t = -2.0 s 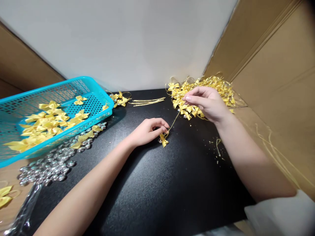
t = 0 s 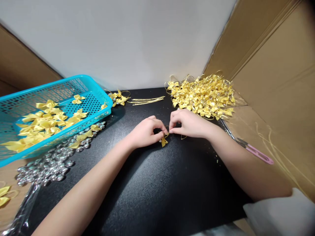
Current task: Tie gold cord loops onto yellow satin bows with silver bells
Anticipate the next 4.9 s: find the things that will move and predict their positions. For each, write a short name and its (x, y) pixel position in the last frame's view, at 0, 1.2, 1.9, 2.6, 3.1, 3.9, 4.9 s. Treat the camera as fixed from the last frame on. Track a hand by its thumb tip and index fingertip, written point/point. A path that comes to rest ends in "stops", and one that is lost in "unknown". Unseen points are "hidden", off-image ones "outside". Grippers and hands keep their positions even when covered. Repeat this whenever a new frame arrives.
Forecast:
yellow satin bow with silver bell: (163, 141) (163, 140) (167, 136) (168, 136) (167, 136) (167, 137) (167, 140)
thin gold cord: (182, 136) (183, 136) (183, 136) (183, 136) (183, 136) (183, 135) (181, 130)
left hand: (164, 134)/(167, 136) (167, 129)/(167, 123) (166, 128)/(167, 125) (169, 130)/(167, 127) (167, 126)/(166, 130) (169, 128)/(168, 127) (170, 131)/(169, 134)
right hand: (171, 131)/(171, 133) (171, 128)/(171, 130) (170, 129)/(171, 130) (172, 123)/(171, 126) (173, 122)/(173, 124) (173, 122)/(173, 124) (176, 118)/(176, 120)

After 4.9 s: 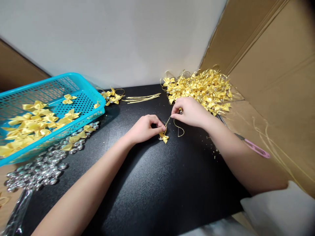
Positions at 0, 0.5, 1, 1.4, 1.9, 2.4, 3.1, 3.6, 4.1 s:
yellow satin bow with silver bell: (164, 138) (164, 139) (165, 140) (164, 142) (164, 143) (164, 144) (164, 146) stops
thin gold cord: (178, 127) (178, 127) (178, 127) (178, 127) (178, 135) (168, 136) (179, 135) stops
left hand: (166, 129)/(166, 132) (166, 128)/(165, 133) (166, 132)/(166, 134) (167, 134)/(166, 135) (165, 135)/(165, 132) (167, 137)/(163, 128) (166, 139)/(163, 129) (166, 139)/(163, 129) (165, 142)/(165, 131)
right hand: (172, 116)/(173, 117) (173, 114)/(174, 116) (173, 115)/(173, 116) (174, 119)/(174, 119) (167, 130)/(167, 130) (167, 130)/(168, 134) (169, 125)/(171, 129) stops

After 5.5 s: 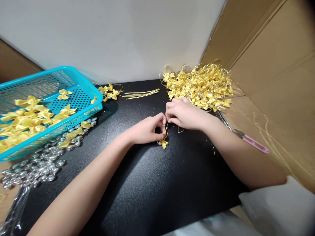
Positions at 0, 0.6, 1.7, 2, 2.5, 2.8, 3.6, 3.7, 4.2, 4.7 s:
yellow satin bow with silver bell: (164, 144) (163, 144) (171, 142) (174, 150) (178, 152) (177, 151) (177, 151) stops
thin gold cord: (180, 130) (179, 128) (174, 123) stops
pink-handled thread snips: (251, 141) (251, 141) (248, 140) (247, 139) (197, 145) (189, 149) (191, 144) stops
left hand: (165, 136)/(166, 129) (163, 138)/(164, 129) (171, 139)/(169, 141) (174, 146)/(174, 148) (176, 148)/(178, 147) (177, 149)/(179, 146) (177, 150)/(180, 143) stops

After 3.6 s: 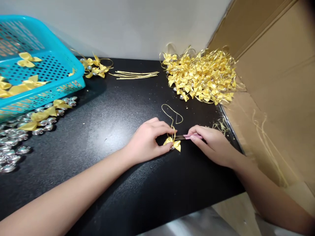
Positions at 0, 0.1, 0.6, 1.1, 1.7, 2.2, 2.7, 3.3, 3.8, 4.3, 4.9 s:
yellow satin bow with silver bell: (173, 144) (174, 144) (175, 144) (176, 144) (175, 143) (173, 149) (172, 146) (164, 137) (165, 135) (163, 136) (164, 139)
pink-handled thread snips: (188, 137) (188, 137) (186, 137) (187, 137) (244, 128) (245, 133) stops
left hand: (173, 142)/(178, 135) (173, 142)/(178, 135) (173, 142)/(178, 134) (173, 142)/(178, 134) (174, 144)/(180, 133) (175, 156)/(178, 140) (165, 155)/(172, 138) (154, 137)/(155, 136) (162, 142)/(161, 149) (159, 142)/(156, 149) (163, 143)/(158, 153)
right hand: (190, 135)/(189, 140) (190, 136)/(188, 140) (187, 136)/(187, 141) (187, 136)/(187, 141) (243, 128)/(240, 131) (209, 130)/(204, 122) (175, 115)/(170, 109) (172, 131)/(167, 136) (172, 138)/(171, 140) (167, 139)/(166, 142) (171, 134)/(173, 143)

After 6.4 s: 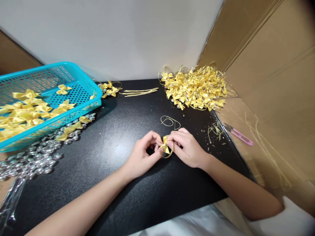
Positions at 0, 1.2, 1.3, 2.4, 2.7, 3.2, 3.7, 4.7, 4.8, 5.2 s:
yellow satin bow with silver bell: (165, 145) (166, 147) (166, 147) (167, 147) (167, 146) (169, 147) (168, 147) (133, 118) (136, 119) (156, 131)
pink-handled thread snips: (238, 134) (184, 147) (184, 148) (184, 148) (187, 144) (185, 147) (184, 148) (155, 189) (169, 170) (251, 128)
left hand: (164, 146)/(161, 147) (168, 151)/(172, 143) (168, 152)/(173, 143) (168, 151)/(173, 143) (167, 151)/(164, 149) (167, 152)/(165, 148) (167, 152)/(165, 150) (139, 122)/(129, 121) (140, 124)/(132, 121) (154, 134)/(155, 126)
right hand: (166, 141)/(168, 148) (181, 148)/(181, 149) (180, 148)/(180, 149) (182, 147)/(181, 150) (186, 147)/(184, 143) (184, 149)/(180, 147) (182, 149)/(179, 148) (143, 194)/(135, 182) (169, 160)/(153, 156) (246, 129)/(244, 126)

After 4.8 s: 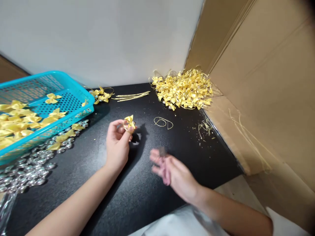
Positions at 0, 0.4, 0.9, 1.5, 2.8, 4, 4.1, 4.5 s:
yellow satin bow with silver bell: (130, 122) (150, 131) (155, 138) (153, 140) (155, 139) (191, 99) hidden hidden
pink-handled thread snips: (164, 167) (234, 122) (232, 129) stops
left hand: (134, 127)/(126, 124) (147, 135)/(148, 127) (155, 144)/(148, 131) (149, 138)/(149, 142) (149, 139)/(148, 151) (148, 138)/(146, 147) stops
right hand: (164, 158)/(149, 156) (230, 123)/(229, 121) (203, 129)/(202, 124) (159, 141)/(161, 147) (158, 139)/(164, 150) (186, 98)/(188, 98) (187, 101)/(190, 99) (168, 125)/(168, 120)

